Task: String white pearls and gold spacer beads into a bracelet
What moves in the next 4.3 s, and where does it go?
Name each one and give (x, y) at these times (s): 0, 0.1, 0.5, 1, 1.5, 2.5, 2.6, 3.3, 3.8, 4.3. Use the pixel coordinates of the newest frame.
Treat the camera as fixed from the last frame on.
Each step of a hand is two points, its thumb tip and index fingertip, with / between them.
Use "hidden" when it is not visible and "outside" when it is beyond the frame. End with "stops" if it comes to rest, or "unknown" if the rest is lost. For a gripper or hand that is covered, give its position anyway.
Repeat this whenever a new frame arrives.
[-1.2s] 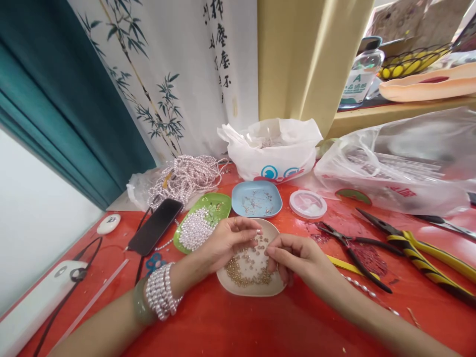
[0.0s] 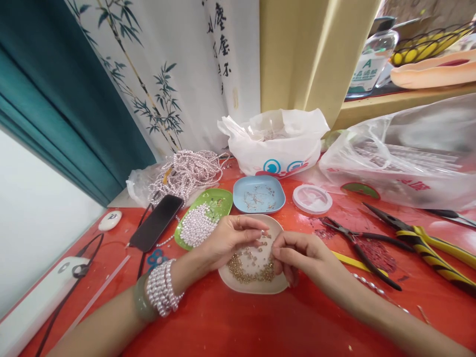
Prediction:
thread strung with pearls and gold beads: (370, 285) (369, 285) (370, 286) (374, 284) (374, 284) (305, 271) (306, 273) (312, 267) (310, 272) (377, 285)
white pearl bead: (263, 233) (263, 233) (264, 234) (265, 233) (264, 234) (273, 241) (274, 244) hidden hidden hidden
left hand: (265, 234)/(265, 229) (265, 235)/(265, 229) (265, 235)/(266, 229) (265, 235)/(264, 228) (266, 236)/(264, 229) (273, 242)/(275, 242) (276, 245)/(278, 245) (277, 260)/(278, 258) (275, 235)/(272, 240) (270, 230)/(266, 233)
right hand: (272, 250)/(278, 261) (272, 250)/(277, 260) (273, 249)/(278, 260) (273, 248)/(280, 260) (274, 248)/(280, 260) (271, 245)/(269, 248) (271, 249)/(267, 247) (279, 235)/(282, 244) (279, 233)/(272, 235) (272, 246)/(276, 256)

